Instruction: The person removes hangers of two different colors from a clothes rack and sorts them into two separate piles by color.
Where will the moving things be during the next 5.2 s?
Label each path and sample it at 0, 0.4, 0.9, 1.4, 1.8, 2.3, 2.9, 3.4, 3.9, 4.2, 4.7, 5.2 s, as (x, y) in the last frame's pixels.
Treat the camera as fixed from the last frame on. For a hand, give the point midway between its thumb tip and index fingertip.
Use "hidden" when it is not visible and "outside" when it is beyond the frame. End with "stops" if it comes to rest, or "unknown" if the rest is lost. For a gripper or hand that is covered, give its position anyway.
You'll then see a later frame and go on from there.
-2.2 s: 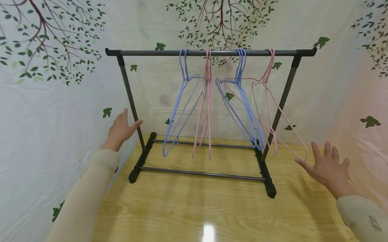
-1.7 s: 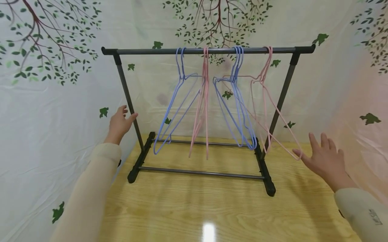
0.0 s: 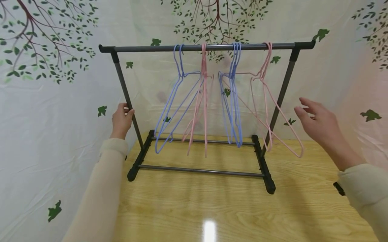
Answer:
pink wire hanger: (264, 102) (264, 102) (264, 102) (265, 102) (266, 100) (268, 101) (270, 110) (272, 122) (275, 134) (273, 142) (277, 156) (286, 167)
right hand: (299, 102) (286, 103) (277, 109) (278, 108) (280, 106) (282, 109) (287, 122) (291, 135) (293, 149) (293, 157) (299, 171) (310, 182)

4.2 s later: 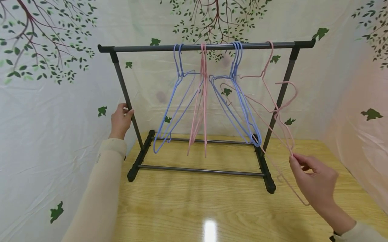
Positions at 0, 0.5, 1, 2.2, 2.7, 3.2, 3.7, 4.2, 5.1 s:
pink wire hanger: (273, 141) (277, 155) (286, 166) hidden hidden (338, 169) (319, 175) (313, 180) (313, 180)
right hand: (293, 156) (298, 170) (309, 182) unknown

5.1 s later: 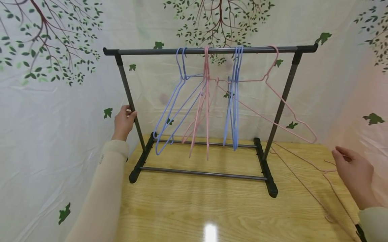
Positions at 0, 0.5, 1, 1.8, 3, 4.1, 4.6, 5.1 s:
pink wire hanger: (265, 99) (265, 99) (265, 99) (265, 99) (276, 100) (300, 97) (312, 94) (317, 101)
right hand: (336, 150) (319, 121) (300, 108) (287, 109) (302, 111) (336, 98) (347, 97) (340, 120)

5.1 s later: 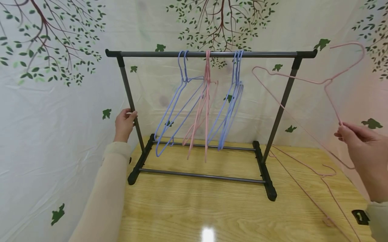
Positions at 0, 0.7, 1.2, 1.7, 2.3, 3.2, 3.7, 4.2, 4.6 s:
pink wire hanger: (316, 105) (329, 129) (353, 140) (356, 149) (319, 170) (313, 182) stops
right hand: (339, 124) (345, 150) (369, 162) (374, 176) (337, 184) (343, 187) (335, 174) (307, 149) (284, 127)

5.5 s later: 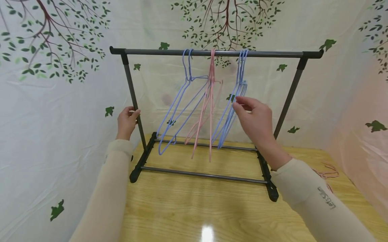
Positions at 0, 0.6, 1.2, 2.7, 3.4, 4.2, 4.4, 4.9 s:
pink wire hanger: (212, 108) (212, 108) (214, 107) (222, 104) (223, 105) (220, 103) (221, 104) (226, 102)
right hand: (235, 101) (210, 102) (212, 107) (223, 106) (223, 106) (221, 105) (224, 105) (229, 105)

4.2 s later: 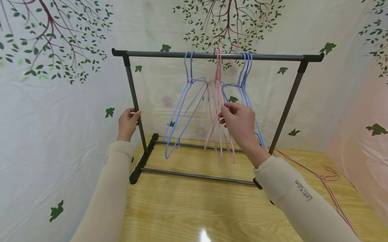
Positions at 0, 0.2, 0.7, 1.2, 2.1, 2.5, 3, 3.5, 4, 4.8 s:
pink wire hanger: (221, 105) (222, 106) (226, 104) (229, 114) (229, 136) (230, 143) (231, 149) (235, 157) (241, 170) (274, 175)
right hand: (222, 107) (224, 108) (230, 107) (234, 119) (236, 143) (237, 154) (240, 163) (246, 171) (255, 182) (287, 184)

